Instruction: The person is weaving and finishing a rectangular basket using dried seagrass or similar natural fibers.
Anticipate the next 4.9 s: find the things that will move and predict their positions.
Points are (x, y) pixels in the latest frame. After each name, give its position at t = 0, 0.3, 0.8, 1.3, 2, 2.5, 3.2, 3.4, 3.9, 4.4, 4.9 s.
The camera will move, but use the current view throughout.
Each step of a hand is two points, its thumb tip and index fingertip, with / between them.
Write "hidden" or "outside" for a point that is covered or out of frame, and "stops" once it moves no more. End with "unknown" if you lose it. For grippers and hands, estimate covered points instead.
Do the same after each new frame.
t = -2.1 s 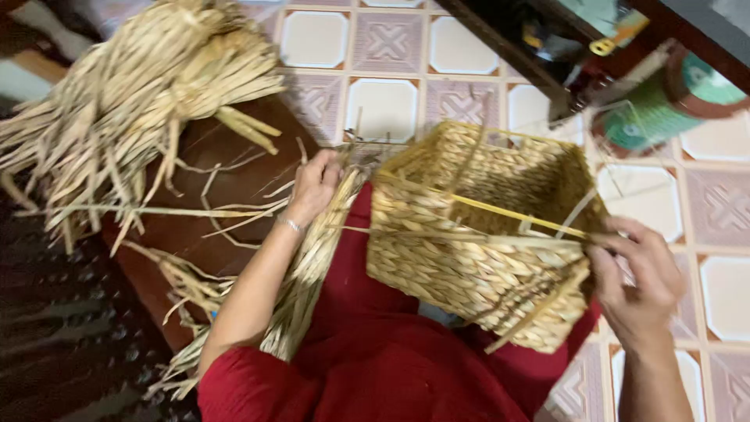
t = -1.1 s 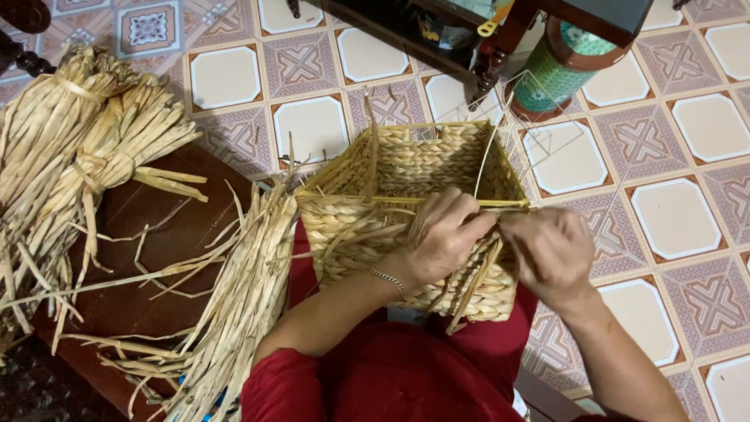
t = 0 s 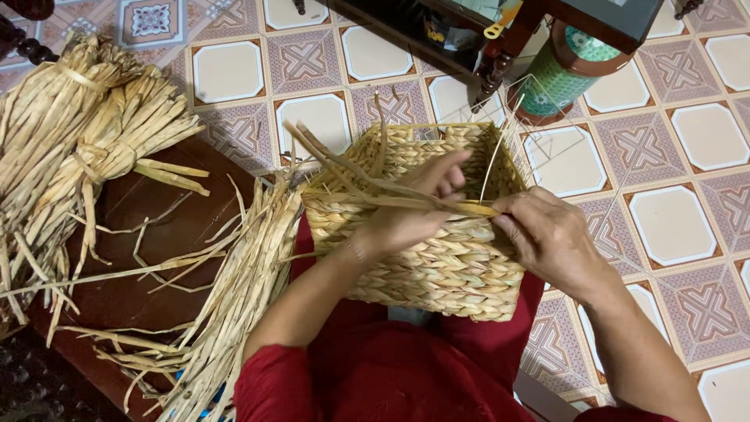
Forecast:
rectangular woven seagrass basket: (416, 220) (418, 221) (419, 223) (419, 217) (420, 221) (420, 223) (421, 218) (420, 213) (421, 226) (422, 219) (430, 210)
dried seagrass strand: (375, 193) (371, 238) (434, 236) (400, 223) (383, 235) (409, 238) (450, 262) (439, 262) (435, 249) (460, 246) (437, 205)
left hand: (458, 191)/(471, 159) (463, 205)/(465, 208) (411, 216)/(414, 203) (336, 220)/(356, 208) (330, 251)/(334, 233) (403, 200)/(399, 197) (453, 254)/(461, 228) (445, 259)/(457, 229) (444, 213)/(453, 214) (458, 210)/(461, 215) (395, 174)/(382, 165)
right hand: (496, 221)/(500, 212) (497, 215)/(496, 207) (485, 220)/(490, 214) (491, 194)/(488, 179) (488, 224)/(471, 209) (477, 241)/(477, 230) (479, 242)/(470, 214) (477, 246)/(464, 205) (459, 279)/(459, 219) (491, 248)/(485, 237) (476, 232)/(498, 206)

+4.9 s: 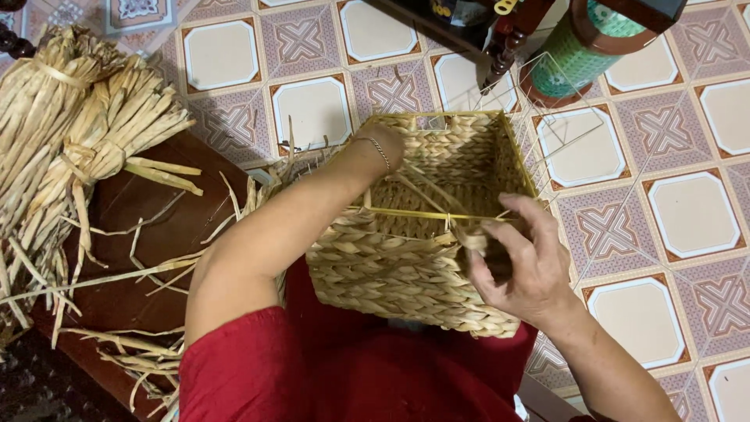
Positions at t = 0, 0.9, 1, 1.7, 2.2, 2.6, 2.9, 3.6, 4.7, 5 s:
dried seagrass strand: (436, 202) (424, 225) (426, 228) (438, 249) (450, 268) (518, 269) (520, 240) (519, 233) hidden hidden
left hand: (391, 170)/(377, 161) (413, 223)/(400, 223) (407, 210)/(406, 215) (436, 236)/(412, 222) (450, 368)/(463, 351) outside/(468, 358) (427, 273)/(418, 254) (414, 227)/(412, 228) (434, 215)/(449, 210) (485, 208)/(500, 188)
right hand: (472, 245)/(495, 220) (487, 233)/(491, 205) (494, 230)/(498, 202) (492, 230)/(499, 202) (466, 275)/(456, 272) (509, 247)/(498, 233) (531, 244)/(515, 227) (524, 235)/(539, 239) (480, 308)/(505, 307) (492, 259)/(495, 233)

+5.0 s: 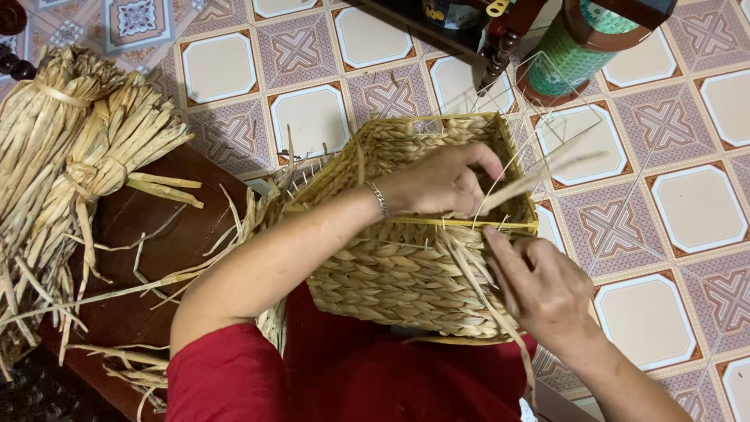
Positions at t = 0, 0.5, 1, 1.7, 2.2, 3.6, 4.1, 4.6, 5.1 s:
rectangular woven seagrass basket: (416, 227) (418, 227) (409, 220) (409, 226) (410, 228) (406, 234) (406, 234) (403, 237) (400, 235)
long dried seagrass strand with dark tip: hidden hidden hidden hidden hidden (251, 202) (370, 279) (451, 281) (570, 284)
left hand: (481, 206)/(496, 186) (492, 234)/(491, 229) (503, 189)/(487, 192) (436, 220)/(442, 219) (444, 221)/(434, 233) (244, 223)/(246, 224) (346, 301)/(348, 289) (432, 248)/(450, 230) (430, 251)/(429, 241)
right hand: (490, 257)/(492, 231) (486, 257)/(488, 244) (488, 232)/(492, 214) (479, 215)/(483, 219) (412, 209)/(409, 209) (513, 290)/(506, 274) (406, 272)/(387, 271) unknown

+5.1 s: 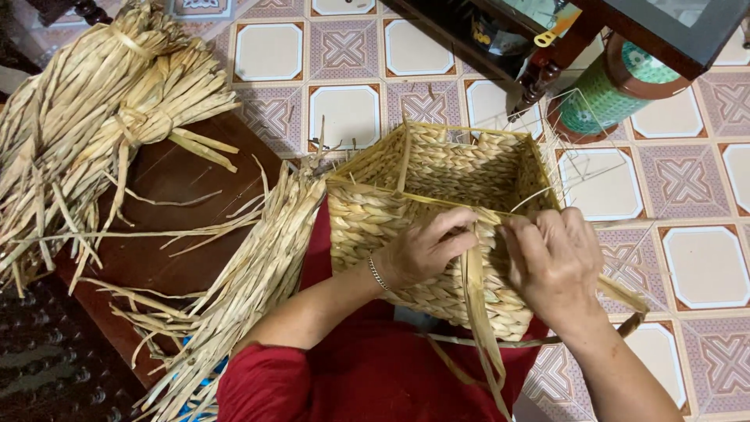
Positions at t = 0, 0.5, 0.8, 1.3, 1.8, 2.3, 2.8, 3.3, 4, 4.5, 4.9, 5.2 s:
long dried seagrass strand with dark tip: (615, 293) (568, 283) (564, 256) (568, 222) (527, 249) (557, 243) (540, 240) (547, 260) (553, 232) (546, 259) (595, 262) (578, 256)
left hand: (471, 247)/(474, 236) (488, 213)/(508, 196) (496, 221)/(517, 207) (508, 232)/(512, 218) (492, 227)/(488, 233) (506, 218)/(509, 217) (490, 238)/(536, 217) (521, 265)/(539, 216) (520, 249)/(511, 243) (517, 224)/(516, 224) (528, 221)/(512, 224) (527, 221)/(520, 224)
right hand: (503, 226)/(514, 223) (578, 243)/(553, 224) (575, 256)/(572, 222) (597, 232)/(602, 224) (543, 267)/(569, 269) (535, 281)/(572, 285) (542, 285)/(568, 265) (546, 252)/(547, 235) (553, 236)/(575, 234) (557, 270)/(561, 279) unknown

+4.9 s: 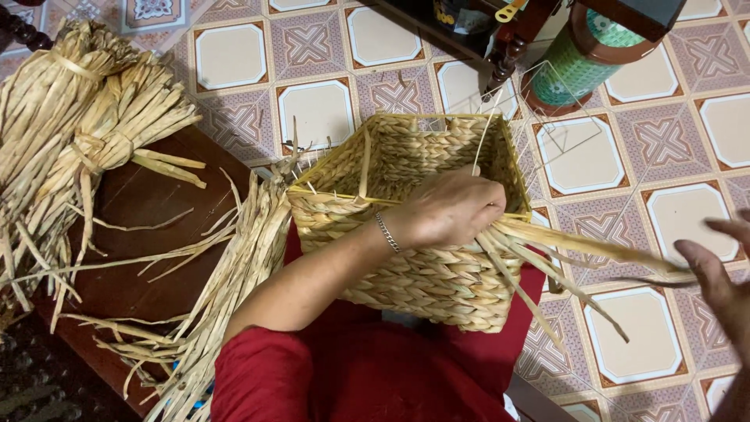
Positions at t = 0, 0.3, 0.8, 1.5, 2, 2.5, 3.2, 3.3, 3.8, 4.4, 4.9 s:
long dried seagrass strand with dark tip: (568, 243) (552, 238) (547, 234) (546, 239) (514, 214) (493, 106) (455, 146) (457, 146) (450, 163) (465, 300) (437, 276)
left hand: (499, 208)/(484, 212) (497, 208)/(492, 211) (501, 212)/(497, 203) (505, 221)/(505, 219) (505, 239)/(507, 222) (430, 98)/(438, 66) (487, 226)/(500, 222) (491, 229)/(502, 220) (502, 241)/(514, 235) (514, 230)/(508, 231) (516, 228)/(502, 224)

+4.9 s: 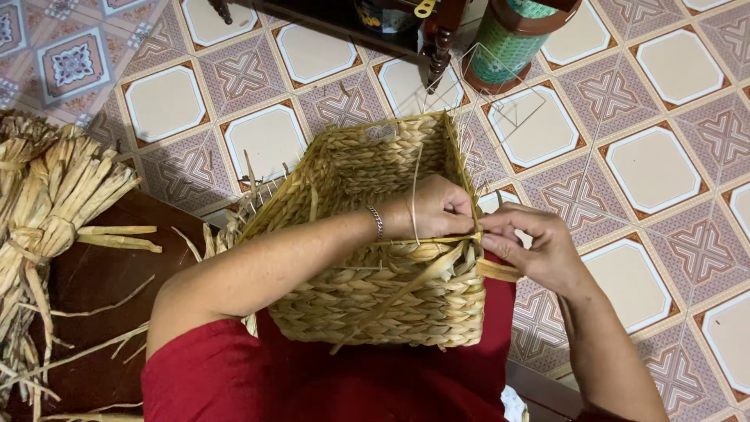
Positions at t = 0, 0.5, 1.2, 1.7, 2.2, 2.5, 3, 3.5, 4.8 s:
long dried seagrass strand with dark tip: (404, 291) (401, 281) (456, 226) (468, 221) (493, 230) (488, 222) stops
left hand: (471, 227)/(458, 225) (450, 196)/(467, 214) (434, 258)/(462, 193) (403, 186)/(452, 182) (420, 268)/(461, 206) (446, 244)/(457, 213) (433, 222)/(451, 212) (413, 271)/(449, 218) (454, 248)/(453, 234)
right hand: (483, 245)/(478, 230) (497, 216)/(496, 224) (526, 202)/(517, 197) (499, 203)/(498, 205) (600, 161)/(578, 161) (571, 221)/(578, 217) (488, 247)/(489, 238) (503, 209)/(499, 210) (513, 216)/(514, 220)

